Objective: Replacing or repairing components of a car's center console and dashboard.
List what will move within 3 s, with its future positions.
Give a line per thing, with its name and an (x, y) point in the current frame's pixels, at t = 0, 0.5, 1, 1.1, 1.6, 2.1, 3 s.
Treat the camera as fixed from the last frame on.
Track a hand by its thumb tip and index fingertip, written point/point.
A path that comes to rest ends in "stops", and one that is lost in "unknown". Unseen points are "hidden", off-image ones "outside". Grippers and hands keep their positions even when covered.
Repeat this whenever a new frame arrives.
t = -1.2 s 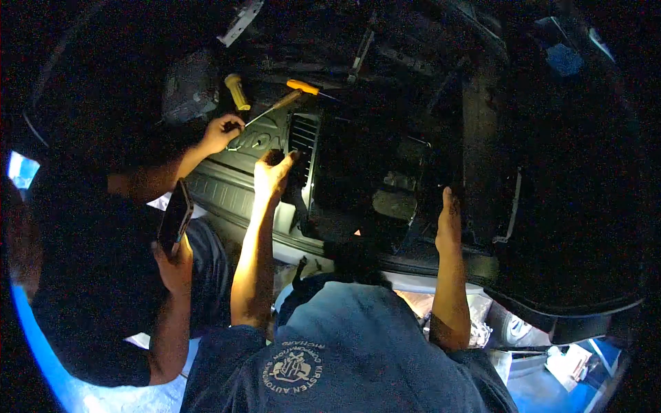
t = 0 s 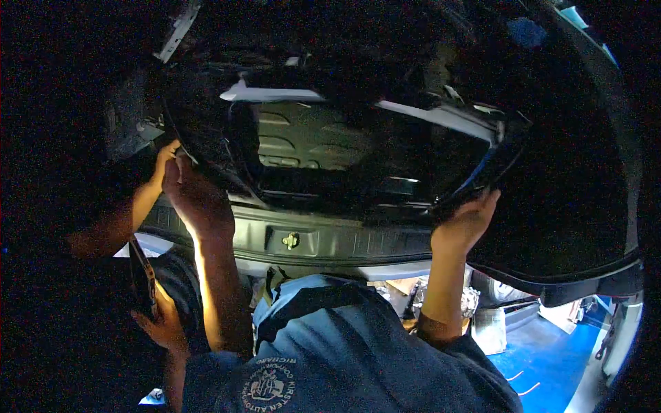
black dashboard bezel panel with air vent: (346, 145) (333, 196) (321, 198) (324, 197) (324, 198) (304, 204) (345, 204)
left hand: (175, 158)/(193, 139) (138, 306)/(139, 278) (177, 160)/(179, 152) (181, 160)/(188, 148) (173, 170)/(174, 163) (165, 173)/(169, 167) (339, 294)/(340, 262)
right hand: (478, 197)/(479, 185) (426, 196)/(424, 185) (420, 186)/(405, 183) (421, 188)/(406, 183) (411, 192)/(409, 179) (445, 204)/(451, 196) (489, 192)/(497, 190)

